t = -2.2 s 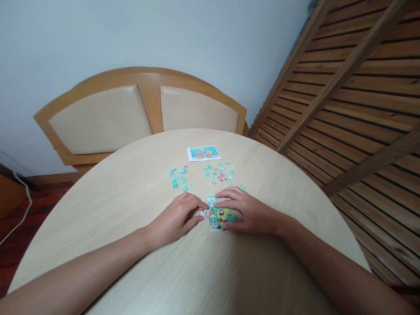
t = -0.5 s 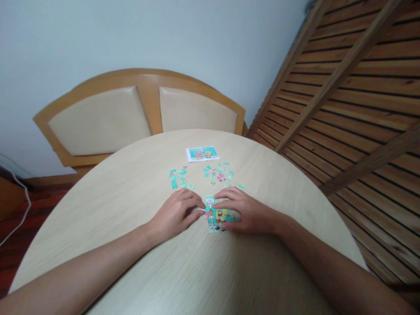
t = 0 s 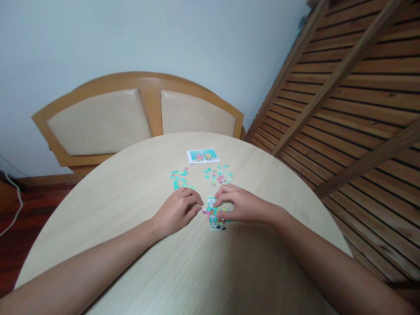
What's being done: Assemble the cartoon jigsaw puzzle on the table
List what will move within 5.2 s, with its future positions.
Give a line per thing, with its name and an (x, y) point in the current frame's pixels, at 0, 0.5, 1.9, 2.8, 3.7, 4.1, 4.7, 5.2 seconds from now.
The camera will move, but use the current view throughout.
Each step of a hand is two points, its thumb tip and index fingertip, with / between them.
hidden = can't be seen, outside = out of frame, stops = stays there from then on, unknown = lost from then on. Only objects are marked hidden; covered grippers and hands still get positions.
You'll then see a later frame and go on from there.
pink puzzle piece: (221, 180) hidden (221, 193) (221, 194) (209, 205) (206, 208) (206, 215) (206, 216)
left hand: (200, 206)/(204, 207) (199, 209)/(204, 208) (202, 219)/(211, 213) (201, 220)/(212, 216) (206, 208)/(207, 209) (205, 206)/(202, 209) (207, 214)/(209, 217) (206, 213)/(209, 215)
right hand: (216, 217)/(214, 209) (219, 190)/(215, 181) (223, 195)/(219, 185) (222, 195)/(223, 194) (209, 208)/(208, 205) (205, 214)/(206, 207) (214, 228)/(206, 209) (215, 228)/(206, 211)

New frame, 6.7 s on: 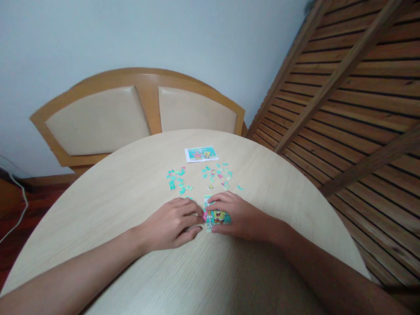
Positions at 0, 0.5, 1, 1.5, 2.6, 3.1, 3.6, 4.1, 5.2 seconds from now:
pink puzzle piece: (220, 175) (220, 175) (221, 183) (223, 191) (224, 199) (208, 212) (203, 211) stops
left hand: (201, 228)/(206, 225) (201, 229)/(207, 226) (201, 231)/(209, 226) (201, 229)/(207, 225) (200, 228)/(209, 224) (205, 214)/(209, 208) (198, 209)/(202, 209) (198, 210)/(202, 211) (200, 212)/(204, 213)
right hand: (212, 232)/(205, 213) (218, 197)/(215, 185) (219, 194)/(217, 179) (222, 197)/(219, 195) (225, 200)/(226, 198) (210, 214)/(211, 210) (207, 231)/(207, 210) (208, 230)/(203, 209) (208, 230)/(203, 209)

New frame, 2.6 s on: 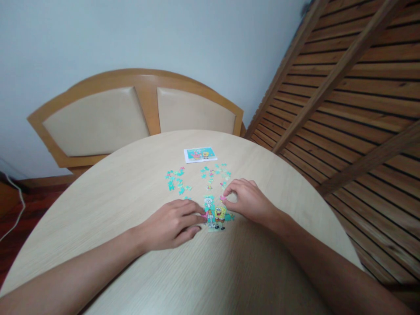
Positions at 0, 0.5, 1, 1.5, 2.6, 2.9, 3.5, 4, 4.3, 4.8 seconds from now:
pink puzzle piece: (223, 199) (206, 211) (202, 211) (200, 212) (199, 213) (199, 213) (201, 214) (201, 213) (201, 213) hidden
left hand: (199, 227)/(208, 224) (204, 214)/(208, 208) (197, 209)/(201, 209) (197, 210)/(201, 211) (199, 212)/(203, 213) (199, 213)/(203, 213) (198, 218)/(203, 214) (199, 220)/(203, 216) (198, 220)/(203, 216) (200, 223)/(207, 216)
right hand: (224, 200)/(225, 197) (209, 214)/(210, 210) (206, 231)/(206, 210) (207, 230)/(202, 209) (207, 229)/(202, 209) (208, 230)/(203, 210) (207, 229)/(202, 210) (215, 200)/(213, 195) (224, 186)/(226, 182) (220, 188)/(221, 185)

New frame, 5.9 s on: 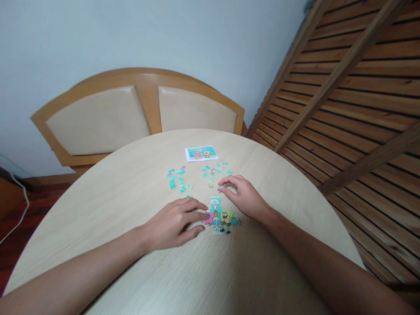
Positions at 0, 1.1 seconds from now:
pink and turquoise puzzle piece: (220, 188) (209, 208)
left hand: (203, 228)/(212, 220) (204, 238)/(215, 233)
right hand: (222, 187)/(218, 186) (212, 204)/(206, 202)

